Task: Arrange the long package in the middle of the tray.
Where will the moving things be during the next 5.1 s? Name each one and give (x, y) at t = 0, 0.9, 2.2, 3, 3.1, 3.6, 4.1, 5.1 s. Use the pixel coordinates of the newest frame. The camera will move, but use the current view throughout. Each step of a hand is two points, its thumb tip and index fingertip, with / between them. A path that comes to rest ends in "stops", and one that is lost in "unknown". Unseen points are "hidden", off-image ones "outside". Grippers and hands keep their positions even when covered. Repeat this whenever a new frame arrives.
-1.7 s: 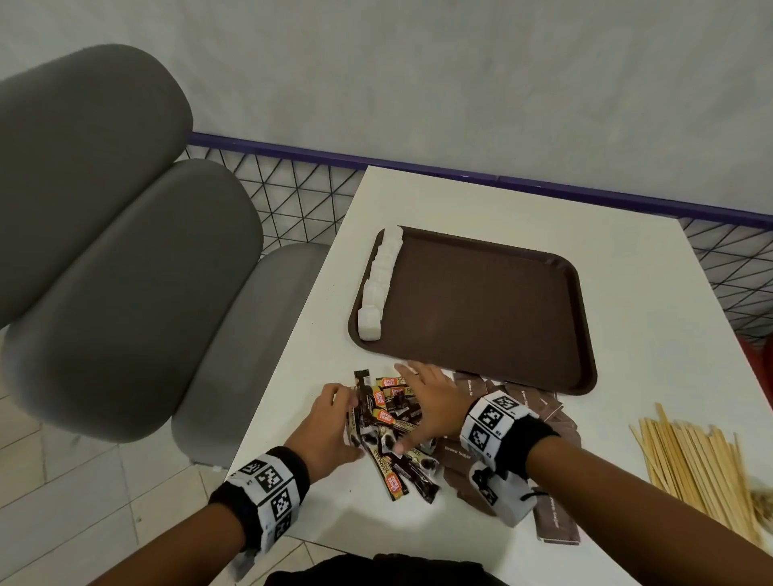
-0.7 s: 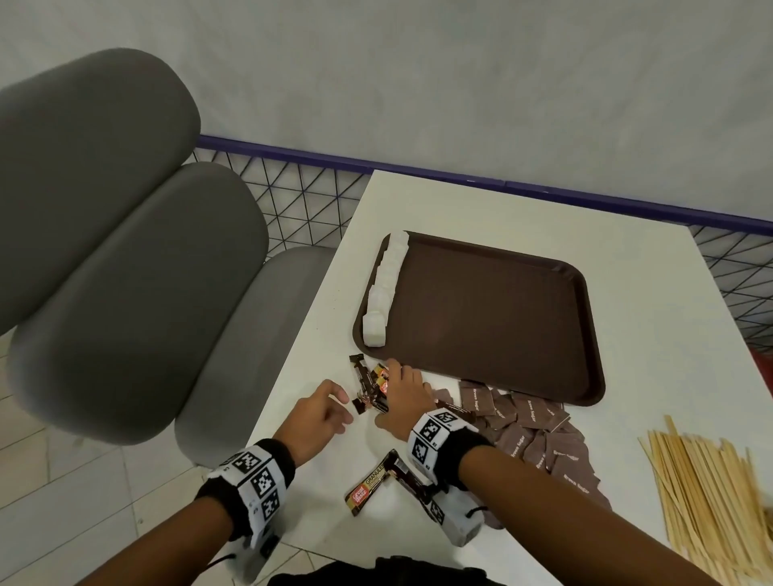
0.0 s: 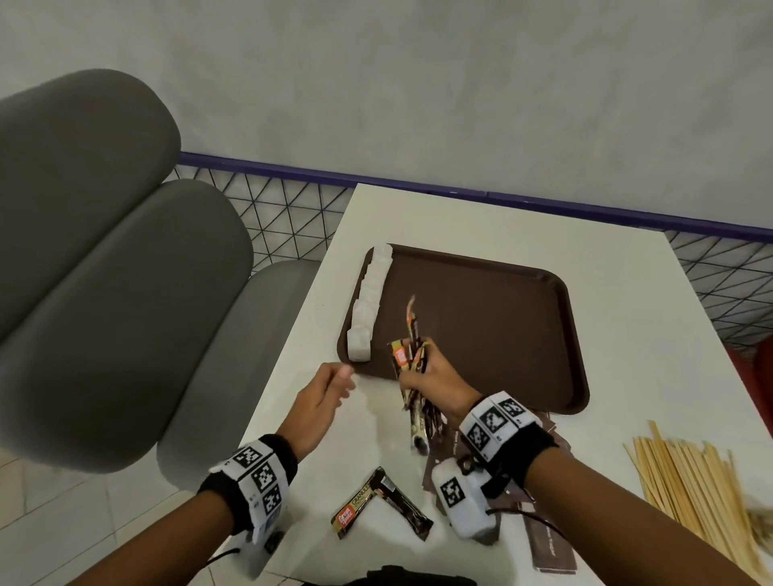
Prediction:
bunch of long coffee sachets: (415, 381) (417, 368) (383, 366) (367, 357) (352, 355) (326, 355) (324, 318) (330, 306)
long coffee sachet: hidden hidden (420, 339) (418, 338) (408, 348) (424, 347) (417, 266) (413, 260)
left hand: (349, 364)/(356, 373) (435, 404)/(432, 383) (394, 380)/(402, 368) (390, 378)/(380, 358) (374, 373)/(364, 356) (347, 365)/(341, 350) (344, 331)/(333, 317) (348, 319)/(342, 305)
right hand: (398, 378)/(400, 349) (408, 358)/(405, 357) (391, 347)/(393, 342) (405, 317)/(382, 338) (409, 312)/(403, 320) (431, 343)/(428, 328) (424, 264)/(429, 255) (408, 275)/(412, 256)

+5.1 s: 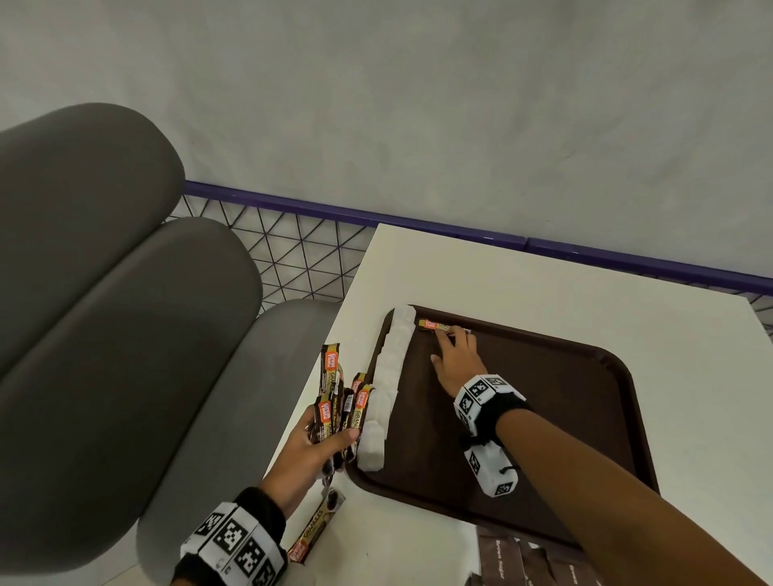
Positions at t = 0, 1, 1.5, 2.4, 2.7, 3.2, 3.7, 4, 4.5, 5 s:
bunch of long coffee sachets: (337, 408) (346, 391) (355, 379) (315, 375) (319, 376) (336, 382) (381, 404) (393, 413) (361, 406) (337, 400)
long coffee sachet: hidden (404, 405) (408, 405) (438, 341) stops
long coffee sachet: hidden hidden hidden hidden hidden hidden (381, 362) (404, 365) (450, 354) (436, 355)
left hand: (358, 431)/(352, 405) (373, 412)/(360, 395) (381, 401)/(373, 382) (340, 390)/(328, 372) (342, 394)/(332, 376) (358, 402)/(352, 385) (402, 432)/(395, 402) (415, 438)/(409, 407) (377, 422)/(374, 398) (356, 413)/(354, 392)
right hand: (434, 351)/(439, 324) (412, 403)/(399, 397) (424, 403)/(405, 393) (452, 344)/(453, 340) (454, 345)/(450, 335) (428, 354)/(427, 336) (389, 358)/(381, 354) (404, 371)/(404, 373) (458, 370)/(458, 353) (450, 357)/(446, 347)

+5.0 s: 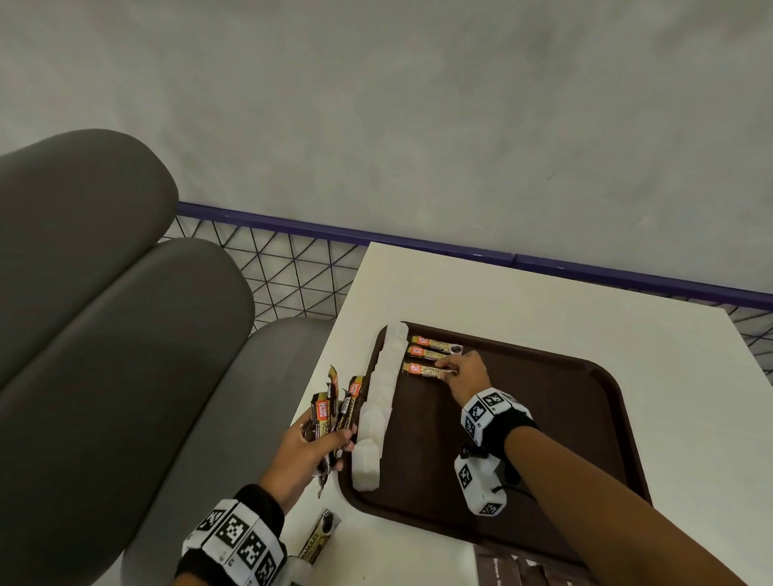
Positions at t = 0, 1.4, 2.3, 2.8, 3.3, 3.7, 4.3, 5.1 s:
bunch of long coffee sachets: (332, 419) (354, 415) (348, 402) (329, 398) (324, 395) (339, 404) (356, 403) (339, 408)
long coffee sachet: hidden (377, 402) (397, 417) (430, 384) (427, 377) (425, 377) (431, 380) (431, 380)
long coffee sachet: hidden hidden hidden hidden hidden (360, 408) (389, 419) (441, 400)
left hand: (351, 432)/(349, 411) (374, 433)/(374, 408) (369, 412)/(365, 398) (354, 402)/(347, 390) (348, 407)/(341, 387) (359, 410)/(358, 392) (379, 421)/(379, 404) (361, 420)/(360, 404)
right hand: (443, 373)/(439, 363) (378, 409)/(382, 414) (419, 422)/(420, 411) (453, 388)/(459, 380) (458, 383)/(463, 371) (439, 380)/(442, 372) (387, 425)/(396, 421) (458, 408)/(454, 395)

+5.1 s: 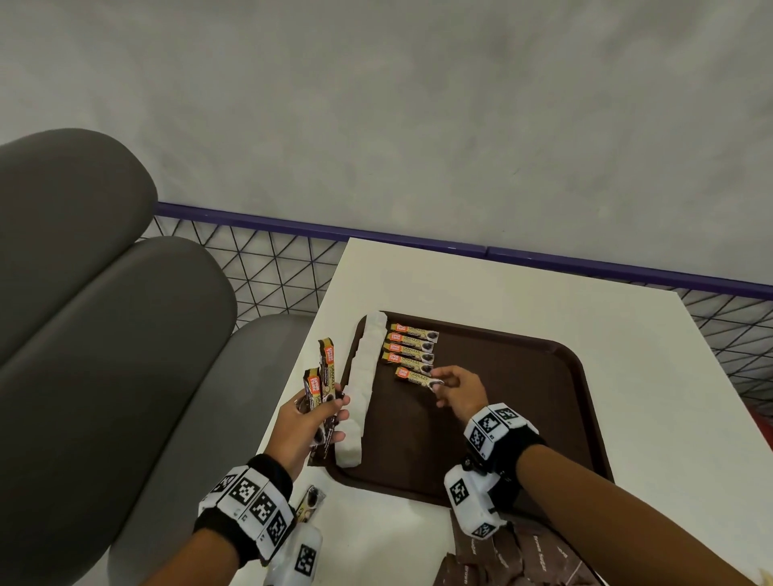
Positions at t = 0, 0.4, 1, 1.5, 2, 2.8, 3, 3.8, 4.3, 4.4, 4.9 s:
bunch of long coffee sachets: (321, 389) (313, 394) (313, 394) (336, 391) (339, 403) (324, 388) (311, 396) (311, 396) (319, 389) (313, 385) (310, 381)
long coffee sachet: (418, 378) (404, 373) (402, 374) (402, 381) stops
long coffee sachet: hidden hidden hidden (343, 373) (366, 383) (381, 400) (401, 393) (406, 386) (402, 393) stops
long coffee sachet: hidden hidden hidden hidden hidden hidden hidden hidden (347, 415) (346, 415) (369, 394)
left hand: (342, 399)/(341, 385) (332, 403)/(332, 389) (333, 403)/(332, 388) (355, 406)/(355, 390) (366, 415)/(363, 400) (350, 387)/(345, 375) (338, 395)/(331, 384) (334, 400)/(341, 388) (344, 386)/(353, 375) (340, 384)/(349, 372) (332, 376)/(342, 377)
right hand: (435, 388)/(431, 376) (426, 381)/(437, 367) (421, 380)/(439, 368) (360, 382)/(362, 372) (362, 383)/(373, 379) (401, 399)/(401, 398) (423, 391)/(423, 395) (433, 381)/(448, 376) (348, 416)/(354, 411) (350, 425)/(353, 413) (389, 402)/(386, 399)

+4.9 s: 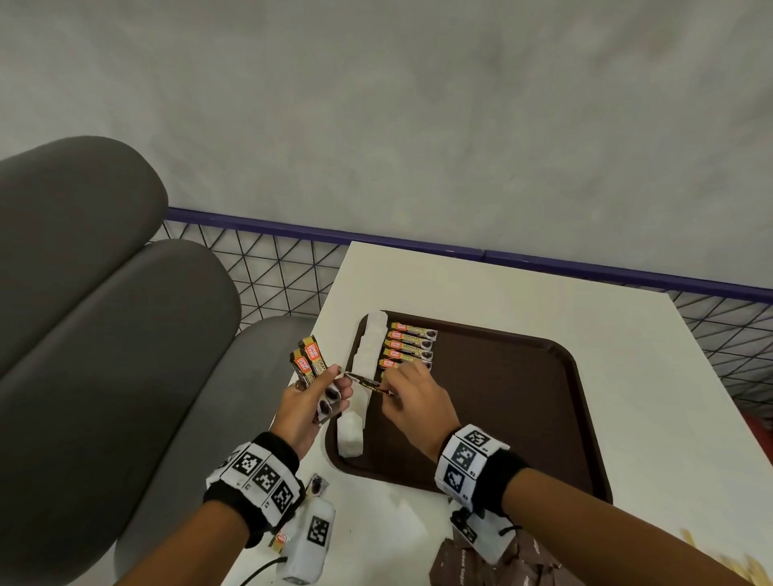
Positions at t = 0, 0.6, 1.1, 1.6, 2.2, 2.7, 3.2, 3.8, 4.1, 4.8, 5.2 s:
bunch of long coffee sachets: (314, 372) (325, 373) (314, 382) (311, 386) (316, 390) (340, 388) hidden hidden hidden hidden hidden
long coffee sachet: (370, 384) (372, 385) (412, 396) (407, 391) (399, 392) hidden hidden (397, 394) stops
long coffee sachet: hidden hidden hidden hidden hidden hidden (358, 384) (406, 410) (397, 407) (397, 406) hidden
long coffee sachet: hidden hidden hidden hidden hidden hidden (316, 385) (305, 397) (323, 405) (338, 401) (345, 397)
left hand: (335, 367)/(344, 369) (346, 375)/(349, 372) (335, 380)/(335, 380) (332, 385)/(335, 387) (334, 389)/(338, 387) (354, 392)/(357, 386) (345, 378)/(347, 373) (336, 389)/(323, 388) (336, 390)/(333, 391) (338, 397)/(342, 384) (346, 393)/(342, 380)
right hand: (389, 391)/(385, 389) (393, 385)/(394, 375) (428, 402)/(431, 397) (426, 389)/(438, 379) (420, 398)/(425, 384) (376, 378)/(374, 379) (378, 403)/(383, 397) (427, 412)/(429, 410) (419, 408)/(422, 407) (420, 395)/(425, 396) (360, 412)/(360, 418)

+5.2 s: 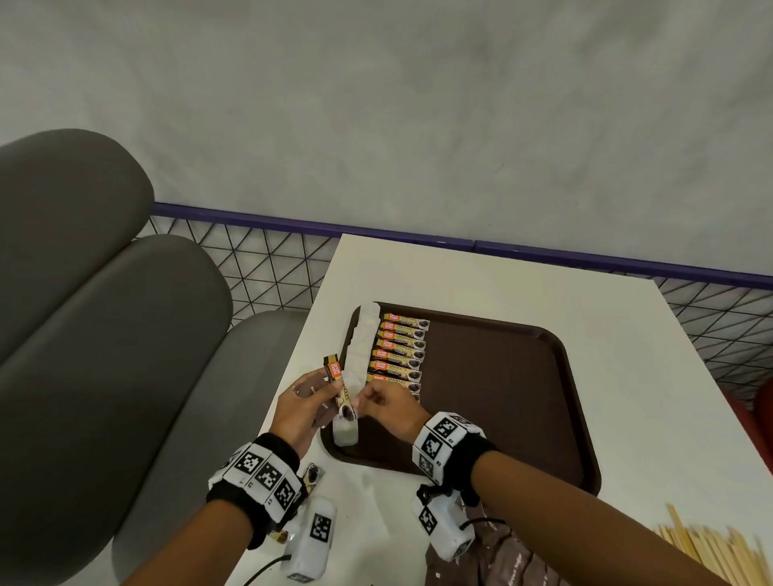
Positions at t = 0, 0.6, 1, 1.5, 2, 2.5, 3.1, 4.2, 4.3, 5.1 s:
long coffee sachet: (339, 387) (350, 394) (388, 396) (393, 409) (390, 408) hidden hidden (389, 416) stops
brown sugar packets: (314, 393) (310, 394) (319, 411) (313, 419) (319, 404) (338, 418) (365, 422) hidden hidden hidden
long coffee sachet: (308, 482) (308, 482) (308, 482) (308, 482) (308, 482) (308, 482) hidden (316, 507) (324, 527) (327, 468)
long coffee sachet: hidden hidden hidden hidden hidden hidden outside outside outside (401, 472)
left hand: (340, 383)/(336, 370) (331, 372)/(334, 378) (335, 390)/(337, 394) (321, 418)/(327, 398) (325, 401)/(329, 391) (344, 413)/(348, 401) (369, 409)/(384, 407) (301, 513)/(304, 508) (319, 534)/(314, 525) (327, 481)/(328, 478)
right hand: (354, 402)/(354, 407) (365, 407)/(360, 393) (409, 403)/(410, 396) (415, 415)/(421, 405) (408, 398)/(416, 393) (366, 398)/(366, 402) (369, 422)/(371, 398) outside/(369, 574) outside/(369, 564) (401, 459)/(387, 454)

